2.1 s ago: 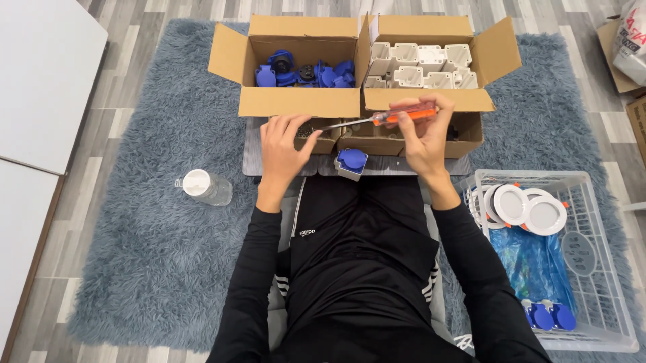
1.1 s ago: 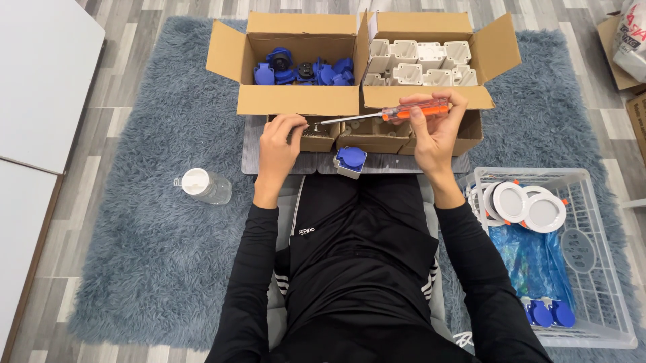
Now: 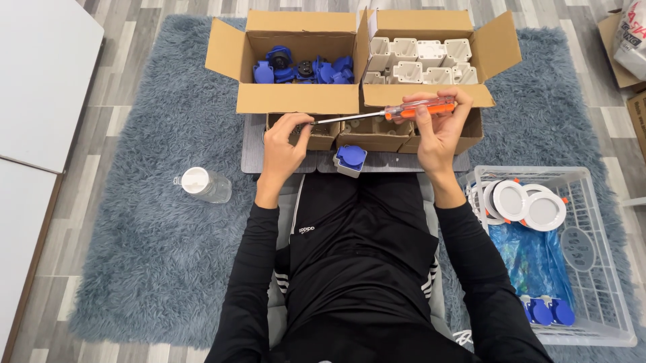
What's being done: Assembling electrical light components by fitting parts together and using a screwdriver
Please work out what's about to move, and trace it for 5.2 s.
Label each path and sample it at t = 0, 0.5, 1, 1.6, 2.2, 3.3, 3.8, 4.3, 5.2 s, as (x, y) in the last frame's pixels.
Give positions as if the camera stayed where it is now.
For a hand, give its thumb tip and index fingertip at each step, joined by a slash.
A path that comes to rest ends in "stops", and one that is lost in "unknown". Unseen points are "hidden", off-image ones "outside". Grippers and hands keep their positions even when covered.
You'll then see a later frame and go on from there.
orange-handled screwdriver: (391, 113) (398, 110) (400, 111) (422, 109) (389, 106) (378, 105) (375, 111) (374, 111) (375, 117)
small metal screw: (311, 123) (314, 121) (315, 122) (369, 154) hidden hidden hidden hidden hidden
left hand: (310, 123)/(315, 120) (309, 121)/(309, 120) (310, 124)/(310, 120) (355, 167)/(349, 141) (366, 169)/(357, 149) (370, 176)/(362, 152) stops
right hand: (423, 105)/(442, 93) (436, 101)/(454, 90) (440, 101)/(461, 88) (434, 90)/(458, 54) (396, 97)/(399, 57) (369, 107)/(372, 64) (384, 115)/(370, 66) (363, 110)/(368, 65) (388, 120)/(366, 76)

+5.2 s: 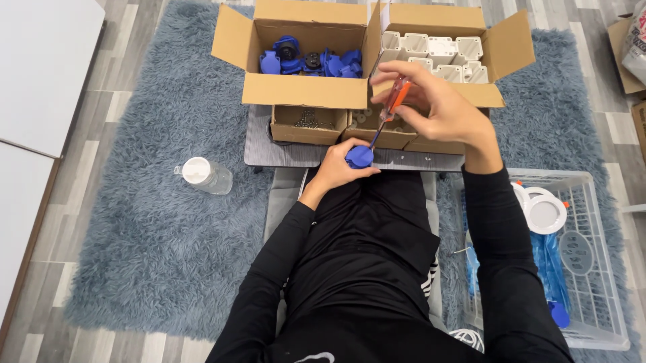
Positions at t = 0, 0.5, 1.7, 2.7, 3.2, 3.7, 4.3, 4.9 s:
right hand: (401, 115)/(382, 69) (369, 104)/(383, 61) (391, 117)/(382, 69) (373, 103)/(387, 64) (392, 116)/(383, 68) (380, 106)/(381, 70) (370, 102)/(384, 60) (373, 103)/(388, 60)

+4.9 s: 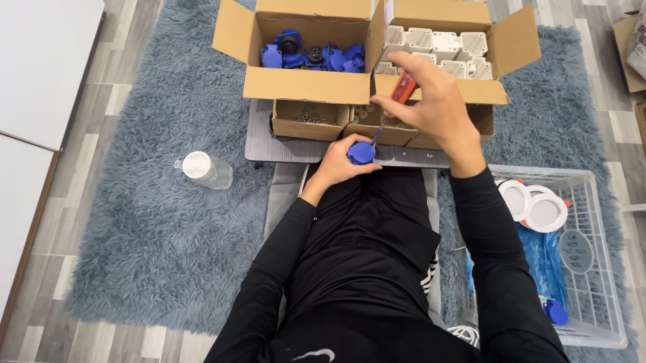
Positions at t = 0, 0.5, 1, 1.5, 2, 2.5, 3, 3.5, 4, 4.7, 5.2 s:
orange-handled screwdriver: (392, 107) (385, 114) (387, 111) (387, 107) (386, 112) (386, 111) (388, 110) (387, 109) (400, 98) (360, 112) (394, 111)
left hand: (377, 169)/(369, 146) (376, 169)/(369, 147) (376, 168)/(369, 146) (377, 169)/(370, 146) (376, 170)/(369, 147) (376, 170)/(369, 146) (376, 169)/(368, 147) (376, 169)/(368, 146) (376, 168)/(368, 146) (380, 164)/(374, 147) (329, 121)/(321, 104)
right hand: (377, 99)/(393, 56) (394, 119)/(379, 69) (378, 115)/(374, 70) (378, 100)/(387, 58) (386, 115)/(380, 63) (389, 111)/(380, 65) (372, 98)/(388, 58) (385, 108)/(386, 63) (411, 85)/(441, 44) (364, 111)/(381, 90) (418, 105)/(440, 91)

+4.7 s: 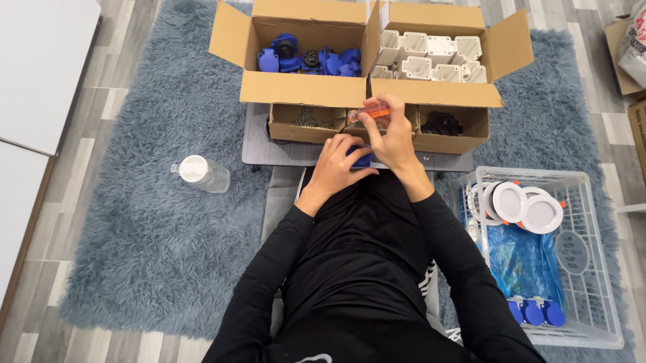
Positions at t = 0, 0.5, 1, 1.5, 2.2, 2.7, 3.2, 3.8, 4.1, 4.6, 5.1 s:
orange-handled screwdriver: (357, 116) (391, 115) (395, 114) (397, 114) (402, 118) (405, 121) (400, 129) (344, 144) (323, 133) (339, 126) (353, 134)
small metal screw: hidden hidden hidden (311, 117) (317, 121) (323, 129) hidden hidden hidden hidden hidden
left hand: (378, 168)/(371, 150) (326, 125)/(319, 109) (320, 121)/(325, 115) (312, 118)/(317, 108) (322, 122)/(314, 109) (322, 129)/(321, 127) (342, 148)/(337, 132) (356, 156)/(353, 118) (331, 135)/(297, 94) (347, 133)/(326, 95) (360, 127)/(363, 100)
right hand: (362, 115)/(378, 95) (415, 109)/(437, 95) (424, 109)/(444, 98) (428, 110)/(449, 99) (437, 114)/(458, 104) (438, 117)/(462, 103) (421, 124)/(456, 96) (371, 153)/(385, 119) (353, 167)/(368, 142) (351, 169)/(360, 147) (348, 167)/(359, 149)

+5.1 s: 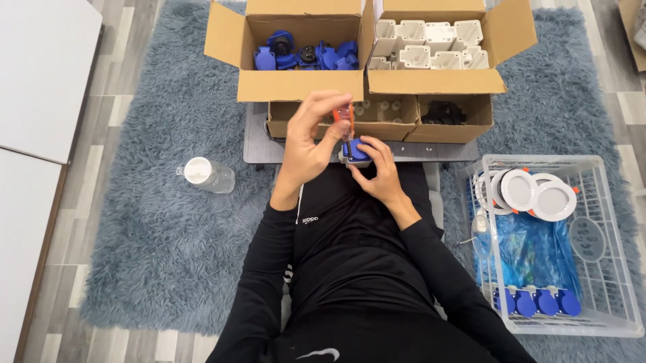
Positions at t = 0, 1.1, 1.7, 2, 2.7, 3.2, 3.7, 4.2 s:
left hand: (352, 122)/(352, 95) (348, 124)/(360, 98) (363, 134)/(357, 98) (350, 126)/(359, 97) stops

